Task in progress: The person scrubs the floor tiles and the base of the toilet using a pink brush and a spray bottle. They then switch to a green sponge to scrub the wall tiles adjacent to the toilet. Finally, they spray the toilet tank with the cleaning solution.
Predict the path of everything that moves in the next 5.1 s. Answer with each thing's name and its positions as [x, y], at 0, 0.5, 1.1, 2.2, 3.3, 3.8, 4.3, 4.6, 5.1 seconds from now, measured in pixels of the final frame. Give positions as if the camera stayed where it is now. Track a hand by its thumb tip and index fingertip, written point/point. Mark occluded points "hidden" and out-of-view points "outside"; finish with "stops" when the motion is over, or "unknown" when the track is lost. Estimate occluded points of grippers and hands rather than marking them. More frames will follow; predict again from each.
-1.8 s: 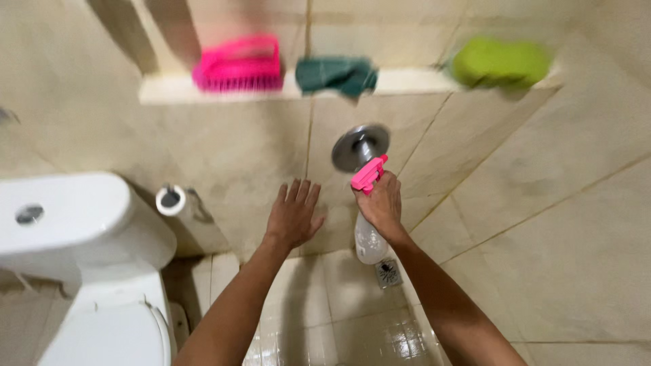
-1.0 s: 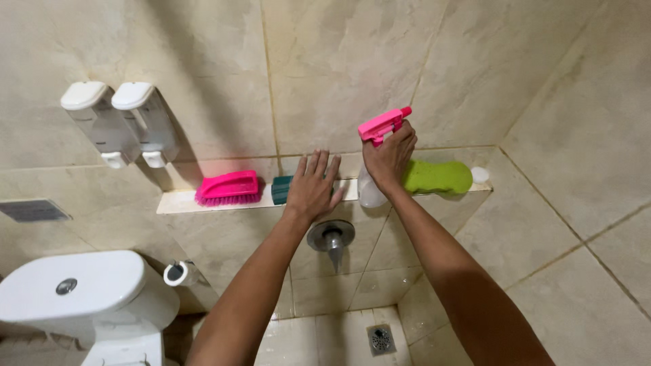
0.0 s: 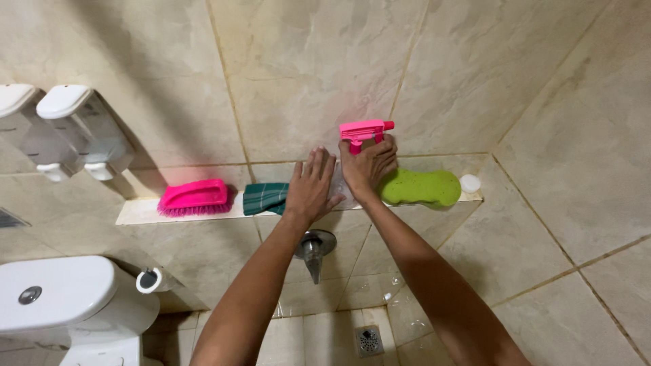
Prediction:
pink scrub brush: [193, 198] [193, 198] [193, 198] [193, 198] [147, 320] [206, 332] [230, 332] [224, 328] [220, 313]
left hand: [341, 199]/[330, 156] [351, 196]/[339, 159] [354, 197]/[339, 160] [253, 224]/[229, 193] [139, 331]/[115, 306] [206, 339]/[193, 326] [226, 341]/[217, 331] [222, 345]/[211, 338] [219, 351]/[208, 345]
right hand: [342, 142]/[385, 135] [361, 177]/[401, 143] [418, 209]/[416, 165] [264, 216]/[260, 193] [155, 326]/[152, 300] [209, 340]/[207, 325] [233, 336]/[228, 325] [229, 333]/[221, 321] [222, 316]/[221, 307]

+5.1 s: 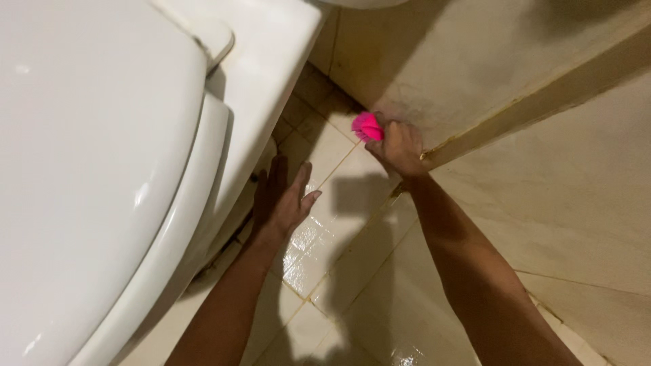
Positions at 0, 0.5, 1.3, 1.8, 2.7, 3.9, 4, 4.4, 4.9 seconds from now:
pink scrub brush: [373, 130] [355, 164] [316, 187] [324, 190] [345, 190] [384, 162] [397, 156] [366, 182] [390, 125]
left hand: [318, 196]/[305, 167] [310, 202]/[302, 172] [297, 229]/[286, 188] [307, 251]/[296, 209] [306, 246]/[297, 204] [360, 262]/[343, 220] [363, 262]/[343, 220] [358, 263]/[337, 222] [353, 268]/[331, 231]
right hand: [368, 141]/[381, 120] [356, 179]/[358, 147] [320, 202]/[315, 163] [327, 206]/[326, 170] [348, 204]/[348, 167] [385, 174]/[387, 137] [394, 159]/[400, 124] [375, 198]/[364, 162] [397, 132]/[396, 101]

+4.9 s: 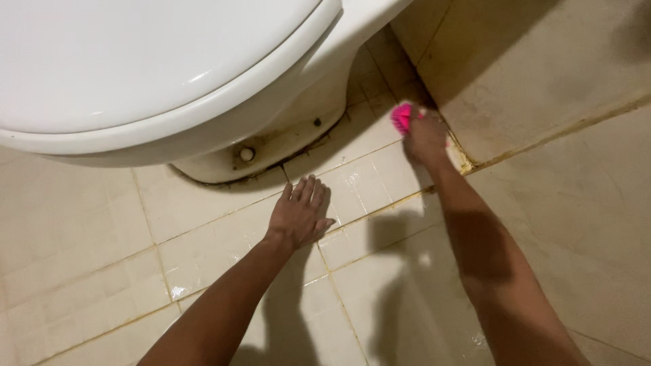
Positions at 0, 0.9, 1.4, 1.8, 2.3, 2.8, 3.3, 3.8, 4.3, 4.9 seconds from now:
pink scrub brush: [408, 124] [363, 159] [338, 179] [406, 166] [342, 194] [412, 164] [317, 174] [231, 212] [244, 187] [327, 180]
left hand: [333, 219]/[326, 184] [280, 236]/[273, 197] [278, 252]/[271, 212] [278, 247]/[272, 208] [302, 240]/[296, 202] [365, 209]/[357, 175] [271, 217]/[255, 183] [230, 229]/[212, 195] [232, 229]/[217, 195] [258, 231]/[249, 195]
right hand: [413, 133]/[420, 106] [360, 159]/[370, 128] [333, 186]/[340, 163] [396, 163]/[417, 143] [344, 204]/[348, 176] [408, 166]/[421, 145] [323, 187]/[323, 158] [237, 225]/[223, 199] [250, 199]/[246, 175] [322, 185]/[322, 157]

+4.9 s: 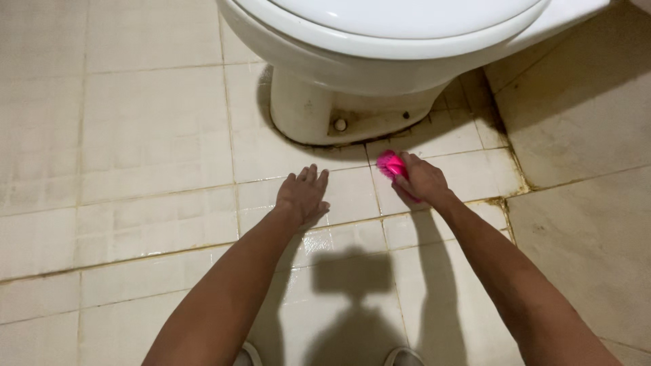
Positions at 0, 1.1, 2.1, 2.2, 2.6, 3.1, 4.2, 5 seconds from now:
pink scrub brush: [398, 173] [313, 197] [225, 193] [236, 191] [338, 178] [337, 189] [383, 159] [405, 166]
left hand: [328, 205]/[325, 169] [306, 213]/[302, 177] [233, 228]/[219, 181] [244, 227]/[229, 179] [337, 207]/[332, 161] [335, 224]/[331, 177] [379, 186]/[374, 146] [398, 197]/[394, 151]
right hand: [392, 176]/[398, 151] [315, 208]/[314, 182] [233, 207]/[227, 182] [242, 204]/[236, 178] [337, 191]/[341, 166] [336, 194]/[344, 182] [382, 162]/[390, 149] [405, 176]/[408, 152]

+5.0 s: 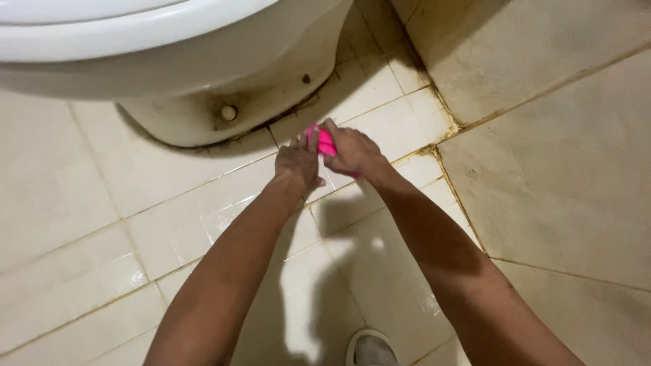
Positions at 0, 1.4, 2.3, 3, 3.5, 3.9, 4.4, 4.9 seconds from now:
pink scrub brush: [327, 145] [335, 164] [343, 116] [358, 159] [379, 122] [379, 123] [349, 161] [358, 146]
left hand: [325, 184]/[313, 129] [321, 167]/[317, 152] [332, 113]/[333, 108] [343, 168]/[348, 150] [364, 128]/[370, 113] [364, 130]/[366, 114] [334, 166]/[334, 151] [342, 155]/[349, 133]
right hand: [328, 159]/[328, 129] [337, 180]/[342, 155] [344, 124]/[354, 101] [355, 174]/[369, 152] [377, 135]/[389, 116] [376, 132]/[387, 116] [348, 172]/[360, 152] [361, 153]/[371, 132]

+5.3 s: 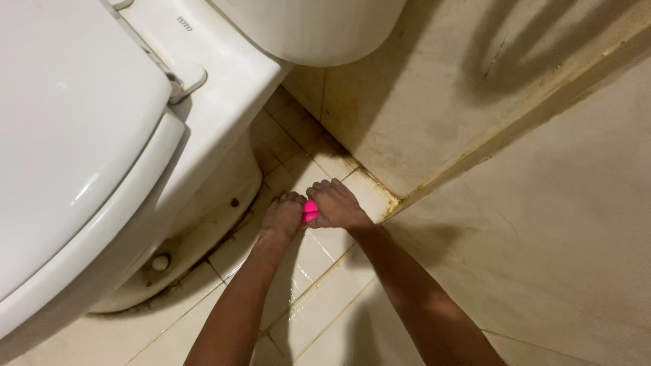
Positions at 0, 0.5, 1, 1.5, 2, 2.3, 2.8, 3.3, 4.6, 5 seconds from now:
pink scrub brush: [310, 210] [297, 244] [265, 245] [259, 211] [259, 230] [221, 269] [174, 308] [108, 316] [53, 353] [58, 364]
left hand: [302, 225]/[301, 205] [289, 259]/[287, 235] [252, 255]/[255, 234] [247, 214]/[249, 187] [244, 229]/[248, 220] [213, 280]/[208, 260] [173, 317]/[161, 301] [104, 319]/[97, 307] [62, 364]/[41, 350] outside
right hand: [311, 224]/[315, 203] [298, 259]/[303, 234] [264, 266]/[272, 235] [255, 225]/[273, 204] [254, 252]/[258, 219] [220, 297]/[222, 262] [179, 336]/[171, 298] [97, 353]/[89, 303] outside/[31, 340] outside/[49, 345]

